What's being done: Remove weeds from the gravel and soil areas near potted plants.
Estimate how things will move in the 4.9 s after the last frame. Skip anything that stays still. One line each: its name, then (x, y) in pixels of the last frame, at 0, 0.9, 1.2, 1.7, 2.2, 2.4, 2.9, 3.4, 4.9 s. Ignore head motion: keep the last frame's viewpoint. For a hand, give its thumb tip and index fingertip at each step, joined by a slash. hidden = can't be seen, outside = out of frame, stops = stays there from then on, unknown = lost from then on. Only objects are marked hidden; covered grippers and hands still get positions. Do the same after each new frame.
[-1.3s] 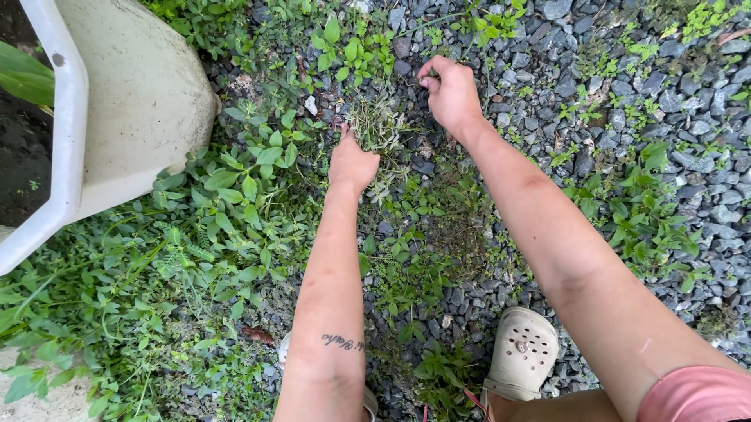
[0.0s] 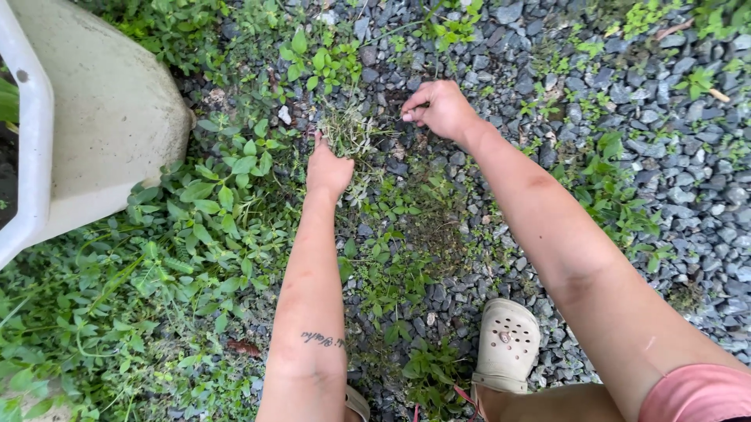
bunch of pulled weeds: (350, 132) (393, 136) (398, 140) (404, 139) (398, 130) (380, 121) (394, 102) (396, 109) (389, 116)
small weed sprig with dark roots: (405, 111) (405, 106) (408, 127) hidden hidden hidden hidden hidden hidden
left hand: (347, 158)/(327, 138) (407, 122)/(395, 112) (401, 119)/(408, 118) (408, 124)/(413, 117) (403, 113)/(392, 109) (388, 109)/(370, 111) (386, 133)/(361, 93) (367, 123)/(370, 105) (362, 123)/(365, 111)
right hand: (404, 115)/(400, 109) (417, 101)/(411, 93) (405, 129)/(393, 121) (424, 132)/(408, 86) (453, 106)/(428, 82) (454, 94)/(435, 71) (440, 80)/(430, 57) (416, 78)/(420, 50) (418, 59)/(408, 54)

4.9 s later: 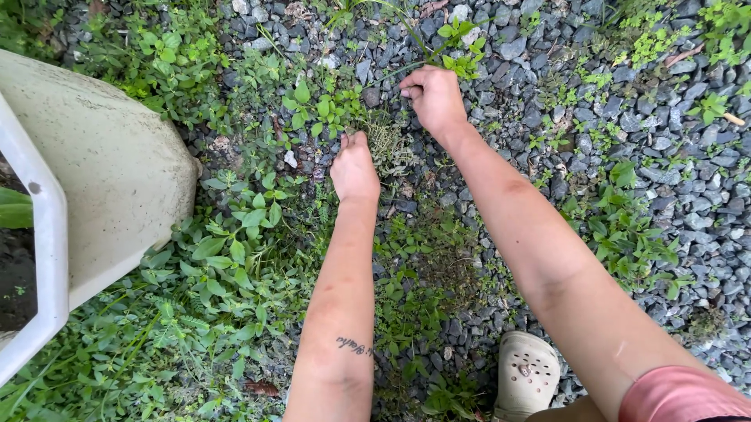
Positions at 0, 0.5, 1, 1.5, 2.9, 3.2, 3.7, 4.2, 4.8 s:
long-bladed grass tuft: (428, 56) (428, 56) (432, 68) (428, 61) (446, 60) (456, 45) (460, 0) (449, 80) (470, 62)
right hand: (412, 89)/(402, 85) (449, 70)/(444, 61) (429, 82)/(420, 66) (424, 72)/(424, 61) (436, 64)/(439, 59) (448, 46)/(452, 41) (454, 5)/(449, 1) (459, 55)/(454, 66) (459, 81)/(473, 59)

